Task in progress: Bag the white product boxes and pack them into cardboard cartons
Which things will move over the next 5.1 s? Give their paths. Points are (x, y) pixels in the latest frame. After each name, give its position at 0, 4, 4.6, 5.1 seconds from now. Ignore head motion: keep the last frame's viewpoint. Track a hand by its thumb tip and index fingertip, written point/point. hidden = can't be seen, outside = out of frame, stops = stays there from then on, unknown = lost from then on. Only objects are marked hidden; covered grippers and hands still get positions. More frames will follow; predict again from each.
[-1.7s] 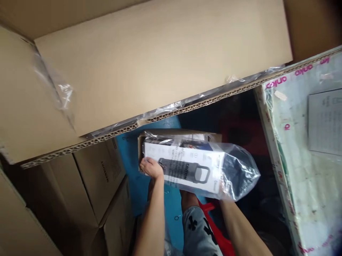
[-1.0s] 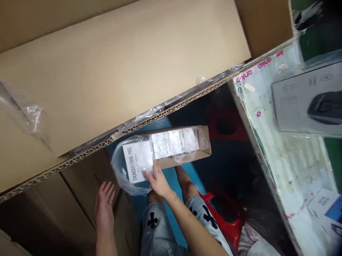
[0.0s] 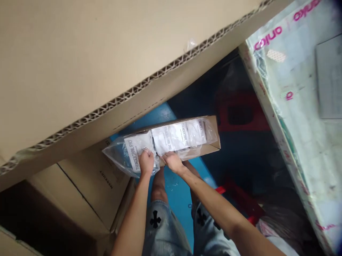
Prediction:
bagged white product box: (140, 151) hidden (137, 135) (137, 135)
open brown cardboard carton: hidden outside (193, 168) hidden

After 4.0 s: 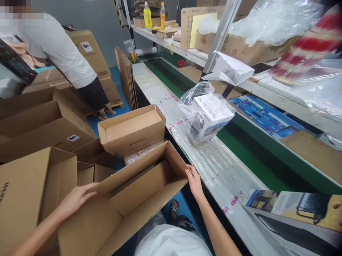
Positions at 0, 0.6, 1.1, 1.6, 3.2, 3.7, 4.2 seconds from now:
open brown cardboard carton: (128, 203) (157, 170) (152, 137) (160, 155) (140, 190) (140, 190) hidden
bagged white product box: (210, 117) (210, 117) (210, 117) (203, 116) (178, 180) hidden hidden
left hand: (97, 189)/(100, 185) (139, 170)/(143, 167) unknown
right hand: (186, 169)/(184, 166) (180, 162)/(179, 162) (191, 116)/(202, 97) (214, 102)/(214, 102) (176, 172)/(177, 176) (175, 188)/(174, 186) outside/(250, 253)

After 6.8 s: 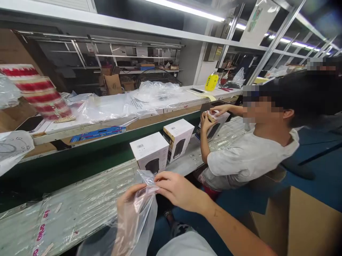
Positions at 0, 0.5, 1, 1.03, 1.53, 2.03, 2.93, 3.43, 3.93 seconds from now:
white product box: (150, 154) (150, 154) (150, 154) (150, 154) (150, 154) (150, 154) (148, 171) (148, 167) (149, 162)
clear plastic bag: (134, 220) (124, 239) (149, 206) (151, 208) (159, 194) (159, 189) (162, 169) (151, 159) (138, 148)
left hand: (150, 191)/(145, 185) (156, 184)/(156, 176) (144, 197)/(140, 197) (142, 200)/(138, 201) (159, 203)/(161, 185) (142, 165)/(138, 177) unknown
right hand: (157, 189)/(153, 191) (160, 195)/(158, 184) (181, 171)/(176, 177) (185, 167)/(180, 172) (160, 160)/(168, 166) (192, 155)/(189, 160) (159, 136)/(161, 143) unknown

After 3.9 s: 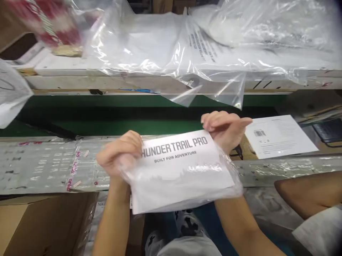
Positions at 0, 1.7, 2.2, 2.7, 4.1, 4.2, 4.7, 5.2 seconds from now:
white product box: (181, 171) (143, 210) hidden hidden hidden hidden hidden hidden
clear plastic bag: (182, 179) (154, 205) hidden hidden hidden hidden hidden hidden
left hand: (138, 152)/(143, 153) (124, 240)/(128, 239) unknown
right hand: (236, 114)/(204, 125) (122, 222)/(126, 222) (149, 250)/(146, 250) (194, 163)/(183, 152) unknown

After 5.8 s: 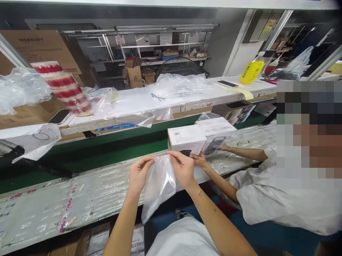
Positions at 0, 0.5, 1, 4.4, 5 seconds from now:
white product box: (186, 141) (186, 141) (186, 141) hidden (155, 161)
clear plastic bag: (159, 185) (141, 175) (122, 184) hidden (155, 139)
left hand: (155, 159)/(156, 159) (149, 159)/(150, 156) (85, 176)/(76, 180) unknown
right hand: (170, 155)/(165, 153) (148, 162)/(146, 153) (157, 169)/(155, 171) unknown

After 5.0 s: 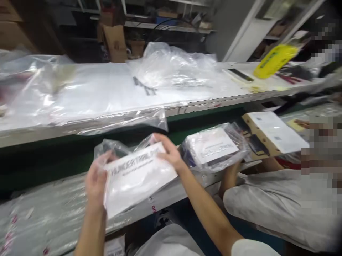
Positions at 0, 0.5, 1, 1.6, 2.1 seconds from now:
white product box: (139, 178) (141, 178) (143, 179) (126, 212) (133, 209)
clear plastic bag: (136, 172) (142, 182) (147, 186) (134, 217) (146, 209)
bagged white product box: (213, 148) (208, 148) (197, 153) (159, 164) (130, 155)
left hand: (112, 165)/(114, 154) (138, 169)/(133, 146) (166, 209)/(161, 176) (126, 237)/(136, 223) (134, 217)/(102, 183)
right hand: (155, 147)/(149, 139) (210, 153)/(210, 127) (175, 131)/(186, 135) (125, 160)/(145, 157) (102, 186)/(110, 175)

